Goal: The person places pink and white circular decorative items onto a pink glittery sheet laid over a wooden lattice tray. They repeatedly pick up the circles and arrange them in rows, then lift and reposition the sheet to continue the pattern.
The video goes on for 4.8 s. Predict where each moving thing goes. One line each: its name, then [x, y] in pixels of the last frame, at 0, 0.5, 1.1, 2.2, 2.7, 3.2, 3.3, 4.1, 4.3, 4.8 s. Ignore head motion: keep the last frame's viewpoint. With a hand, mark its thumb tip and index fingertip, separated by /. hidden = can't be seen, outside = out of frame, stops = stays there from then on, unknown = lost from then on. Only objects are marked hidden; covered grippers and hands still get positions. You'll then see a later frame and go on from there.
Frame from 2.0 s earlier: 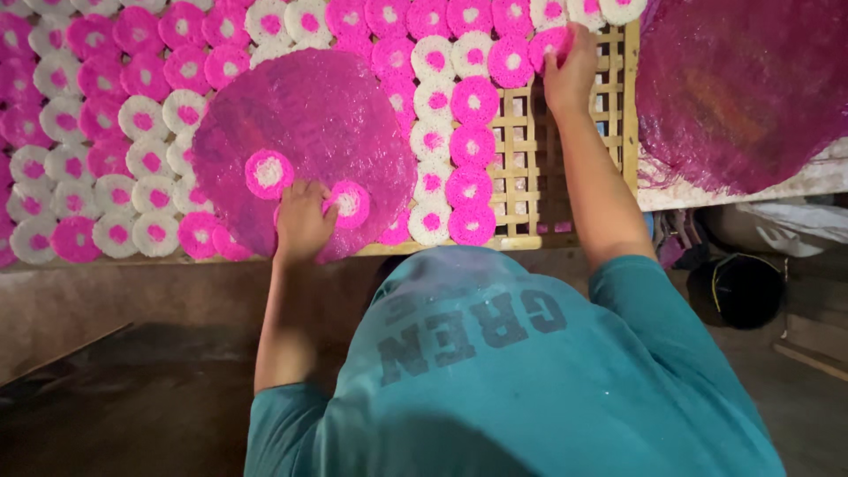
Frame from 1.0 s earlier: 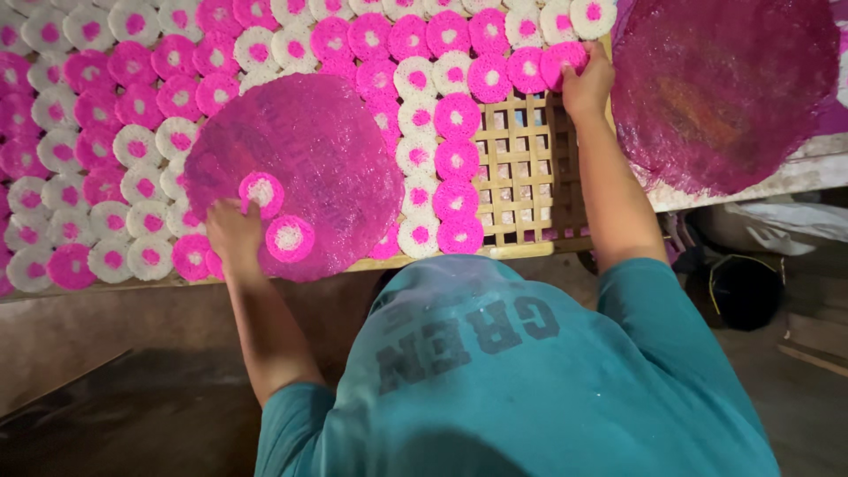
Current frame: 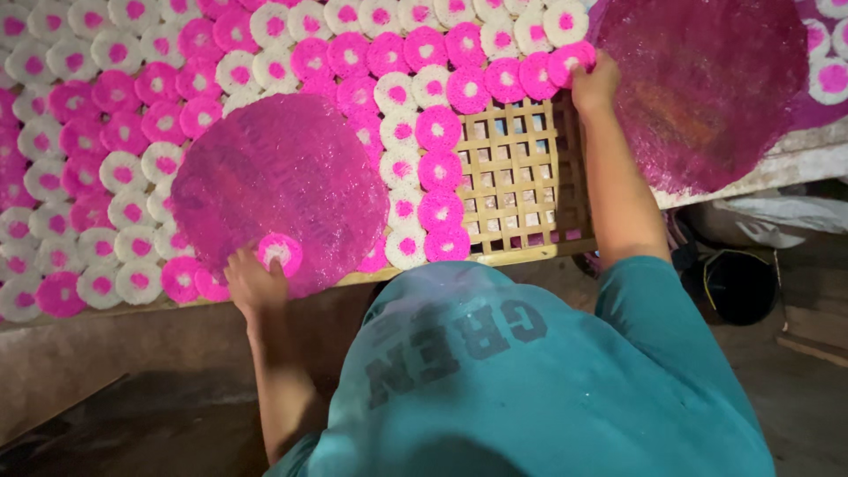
round pink glittery sheet: [278, 193] [278, 193] [278, 193] [759, 95] [731, 202] stops
pink disc with white center: [571, 64] [593, 77] stops
pink disc with white center: [278, 254] [349, 228] [471, 132] [608, 407] stops
white disc with pink center: hidden hidden hidden hidden hidden hidden hidden outside [14, 114] outside
left hand: [275, 262]/[251, 247] [367, 233]/[357, 232] [399, 218]/[378, 185] [469, 256]/[460, 235] [384, 292]/[370, 276] [133, 413]/[111, 405] [113, 415]/[87, 407] outside outside outside
right hand: [576, 64]/[580, 49] [432, 181]/[420, 191] [480, 127]/[490, 105] [769, 154]/[786, 143] [613, 150]/[652, 130] [190, 190]/[176, 169] [146, 181]/[131, 160] outside outside outside

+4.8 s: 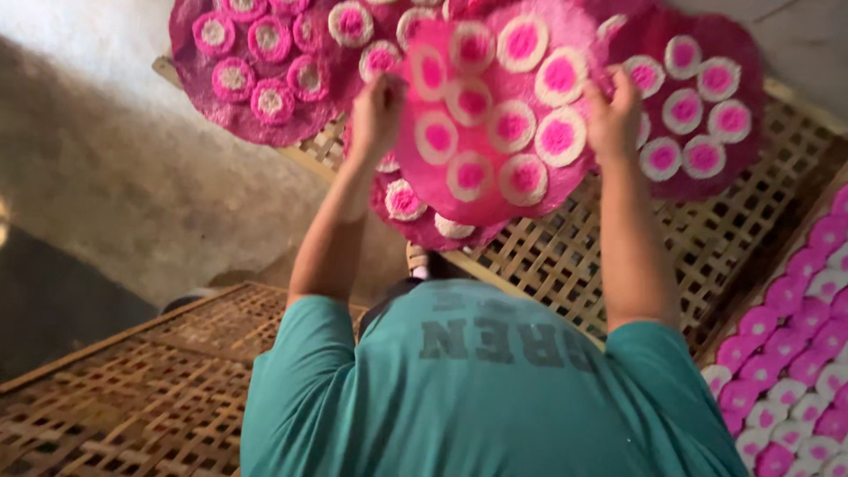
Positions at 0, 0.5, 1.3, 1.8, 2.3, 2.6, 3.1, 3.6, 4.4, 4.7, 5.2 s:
round pink glittery sheet: [496, 113] [447, 165] [544, 271] outside outside outside [818, 476] stops
white disc with pink center: [562, 76] [514, 158] [656, 263] outside outside outside outside outside outside stops
white disc with pink center: [428, 72] [392, 125] [605, 290] outside outside outside outside outside outside outside outside
white disc with pink center: [522, 42] [491, 113] [611, 240] outside outside outside outside outside outside outside outside
white disc with pink center: [472, 46] [447, 103] [589, 291] outside outside outside outside stops
white disc with pink center: [468, 102] [431, 150] [562, 287] hidden hidden hidden hidden outside stops
white disc with pink center: [511, 126] [463, 183] [579, 339] outside outside outside outside stops
white disc with pink center: [560, 136] [504, 206] [592, 362] outside outside outside outside stops
white disc with pink center: [469, 176] [419, 218] [522, 376] outside outside outside outside stops
white disc with pink center: [523, 179] [463, 229] [542, 376] outside outside outside outside stops
white disc with pink center: [436, 138] [389, 178] [482, 282] outside outside outside outside stops
left hand: [398, 92]/[398, 88] [359, 152]/[351, 125] [491, 249]/[493, 220] outside outside outside [802, 421]/[799, 410] outside/[843, 442] [798, 394]/[795, 370] outside [832, 405]/[819, 383]
right hand: [585, 86]/[591, 87] [533, 174]/[546, 163] [645, 341]/[653, 327] outside outside outside outside outside outside outside outside

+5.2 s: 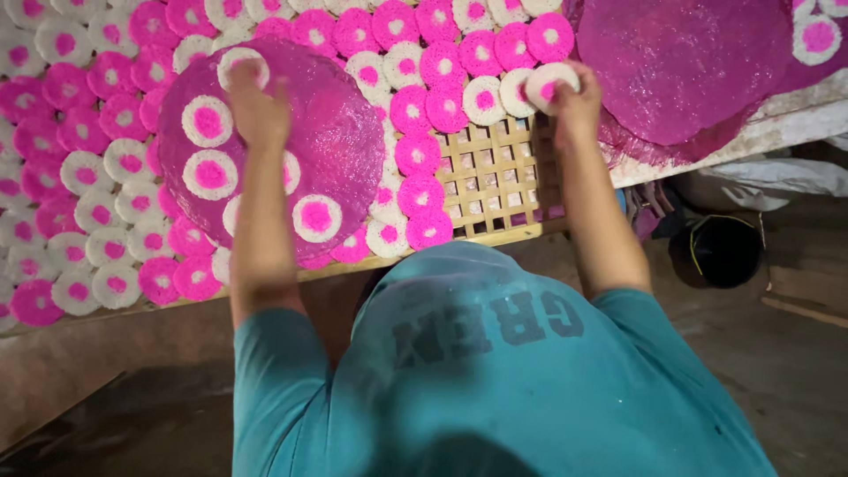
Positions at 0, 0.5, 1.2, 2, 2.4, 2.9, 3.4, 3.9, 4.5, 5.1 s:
white disc with pink center: [551, 87] [558, 96] [536, 77] stops
white disc with pink center: [242, 69] [251, 76] [437, 144] [426, 141] stops
white disc with pink center: [268, 122] [268, 122] [261, 95] [424, 135] [434, 172] [431, 175] stops
white disc with pink center: [286, 172] [286, 172] [286, 172] [286, 172] [256, 144] [411, 184] [431, 209] [438, 215] stops
white disc with pink center: [317, 217] [317, 217] [317, 217] [317, 217] [317, 217] [317, 217] [295, 201] [445, 165] [471, 132] [458, 137]
white disc with pink center: [209, 174] [209, 174] [209, 174] [209, 174] [209, 174] [209, 174] [209, 174] [209, 174] [209, 156] [459, 179]
white disc with pink center: [236, 216] [236, 216] [236, 216] [236, 216] [236, 216] [236, 216] [236, 216] [236, 216] [236, 216] [229, 196]
left hand: [289, 82]/[266, 66] [257, 78]/[225, 65] [283, 101]/[250, 76] [340, 139]/[316, 112] [265, 138]/[240, 130] [387, 194]/[372, 171] [305, 193]/[289, 185] [348, 166]/[334, 144] [223, 140]/[197, 127] [279, 194]/[243, 167]
right hand: [552, 86]/[559, 65] [562, 93]/[577, 68] [455, 141]/[459, 123] [442, 135]/[439, 114] [454, 165]/[456, 146] [444, 174]/[434, 164] [454, 203]/[456, 180] [473, 158]/[466, 148] [500, 118]/[510, 93] [473, 174]/[475, 157]

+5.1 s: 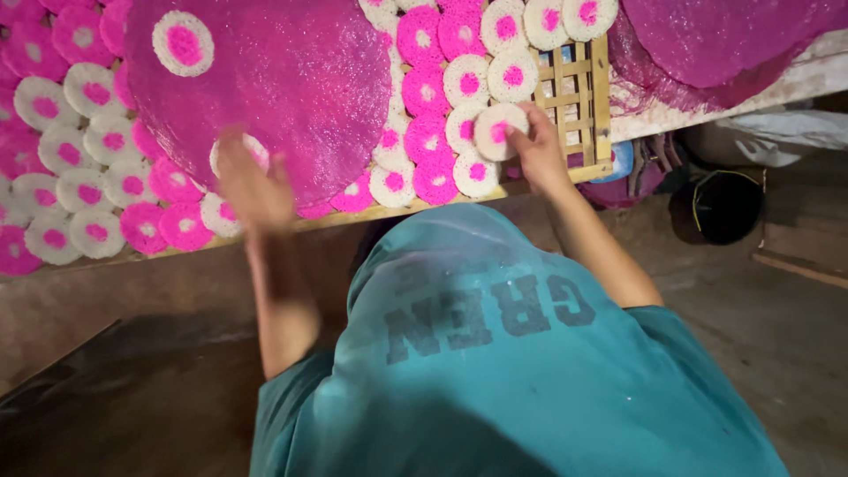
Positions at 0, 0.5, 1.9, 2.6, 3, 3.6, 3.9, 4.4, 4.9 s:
round pink glittery sheet: [258, 86] [258, 86] [258, 86] [462, 39] [724, 8] [611, 13] stops
white disc with pink center: [501, 131] [464, 113] stops
white disc with pink center: [240, 156] [341, 152] [521, 165] stops
white disc with pink center: [183, 44] [183, 44] [564, 78] [537, 67] [517, 58] stops
white disc with pink center: hidden hidden hidden [351, 48] [351, 48] [470, 128] [524, 111] [513, 93] [513, 93]
white disc with pink center: hidden hidden hidden [345, 109] [345, 109] [345, 109] [291, 123] [426, 165] [517, 120]
white disc with pink center: hidden hidden hidden [324, 172] [324, 172] [324, 172] [324, 172] [324, 172] [248, 194]
left hand: [289, 153]/[247, 122] [351, 176]/[334, 150] [402, 111]/[363, 54] [474, 142]/[466, 93] [313, 56]/[285, 28] [417, 135]/[409, 109] [288, 127]/[263, 90] [400, 175]/[389, 151] [246, 195]/[234, 168]
right hand: [501, 127]/[503, 106] [463, 156]/[449, 152] [553, 82]/[556, 60] [525, 29]/[533, 19] [789, 17]/[809, 33] [454, 117]/[448, 102] [510, 111]/[521, 86] [464, 150]/[440, 150] [512, 151]/[511, 130]

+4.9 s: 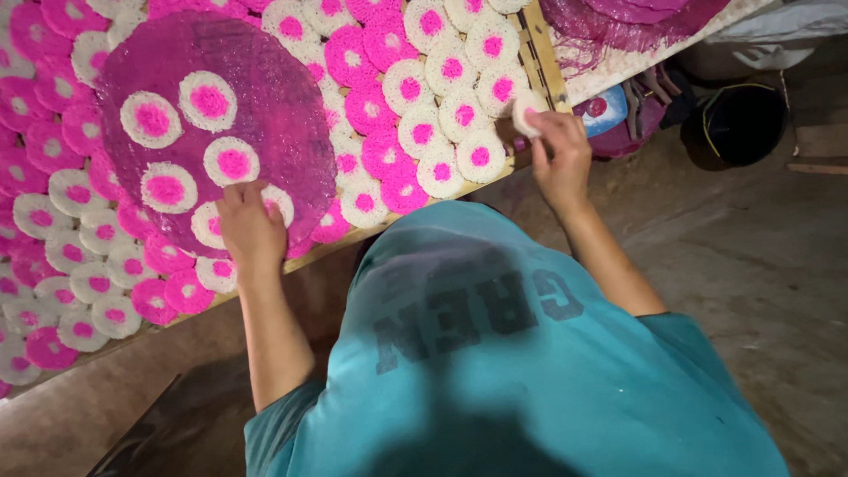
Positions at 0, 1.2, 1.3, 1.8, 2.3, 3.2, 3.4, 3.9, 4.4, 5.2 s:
round pink glittery sheet: [216, 133] [216, 133] [216, 133] [216, 133] [216, 133] [216, 133] [216, 133] [216, 133] [216, 133] [292, 145]
white disc with pink center: [529, 113] [504, 130] [504, 130] [504, 130] [504, 130] [504, 130] [504, 130] [504, 130] [504, 130] hidden
white disc with pink center: [274, 208] [534, 114] [537, 114] [609, 143] [609, 143] [609, 143] [609, 143] [609, 143] [609, 143] hidden
white disc with pink center: [208, 101] [193, 103] [196, 106] [291, 105] [549, 82] [583, 95] [589, 97] [589, 97] hidden hidden
white disc with pink center: [150, 119] [150, 119] [150, 119] [150, 119] [159, 91] [214, 59] [260, 37] [683, 52] hidden hidden
white disc with pink center: [231, 163] [231, 163] [231, 163] [231, 163] [231, 163] [231, 163] [231, 163] [231, 163] [231, 163] [308, 157]
white disc with pink center: [167, 188] [167, 188] [167, 188] [167, 188] [167, 188] [167, 188] [167, 188] [167, 188] [167, 188] [215, 170]
white disc with pink center: [213, 224] [213, 224] [213, 224] [213, 224] [213, 224] [213, 224] [213, 224] [213, 224] [213, 224] [278, 204]
left hand: [274, 209]/[262, 184] [188, 104]/[157, 93] [188, 111]/[166, 101] [300, 121]/[292, 106] [218, 62]/[162, 46] [205, 73]/[190, 61] [267, 63]/[255, 42] [544, 67]/[535, 49] [518, 65]/[506, 51] [276, 143]/[268, 142]
right hand: [532, 144]/[529, 123] [542, 121]/[549, 93] [549, 119]/[555, 93] [501, 136]/[485, 120] [553, 84]/[564, 52] [565, 61]/[572, 42] [495, 69]/[488, 59] [634, 55]/[637, 31] [586, 58]/[604, 19] [458, 46]/[467, 38]

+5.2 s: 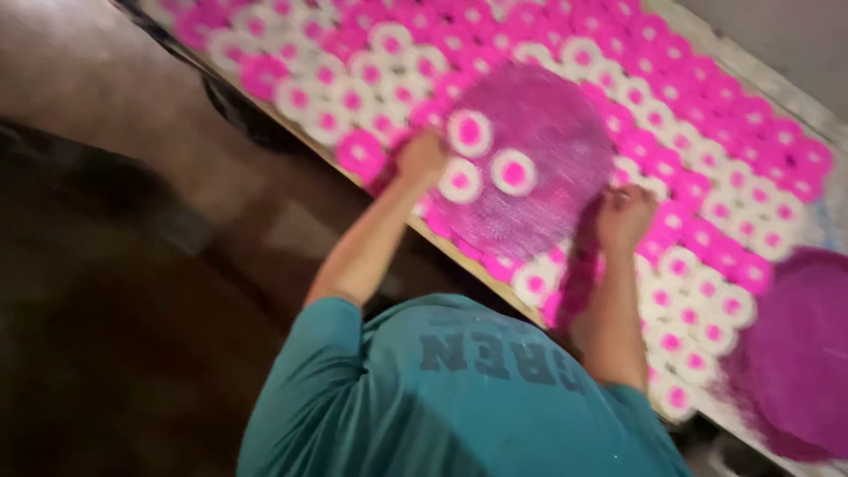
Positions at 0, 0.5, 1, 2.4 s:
wooden lattice tray: [497, 139] [497, 139] [497, 139] [530, 154]
round pink glittery sheet: [521, 159] [552, 179] outside outside
white disc with pink center: [513, 172] [536, 194] outside outside
white disc with pink center: [469, 133] [482, 145] outside outside
white disc with pink center: [458, 180] [498, 203] [257, 29] outside
left hand: [448, 145]/[441, 139] [499, 176]/[520, 136] outside outside/[234, 0]
right hand: [608, 193]/[618, 194] [639, 185]/[653, 174] outside [474, 227]/[467, 208]

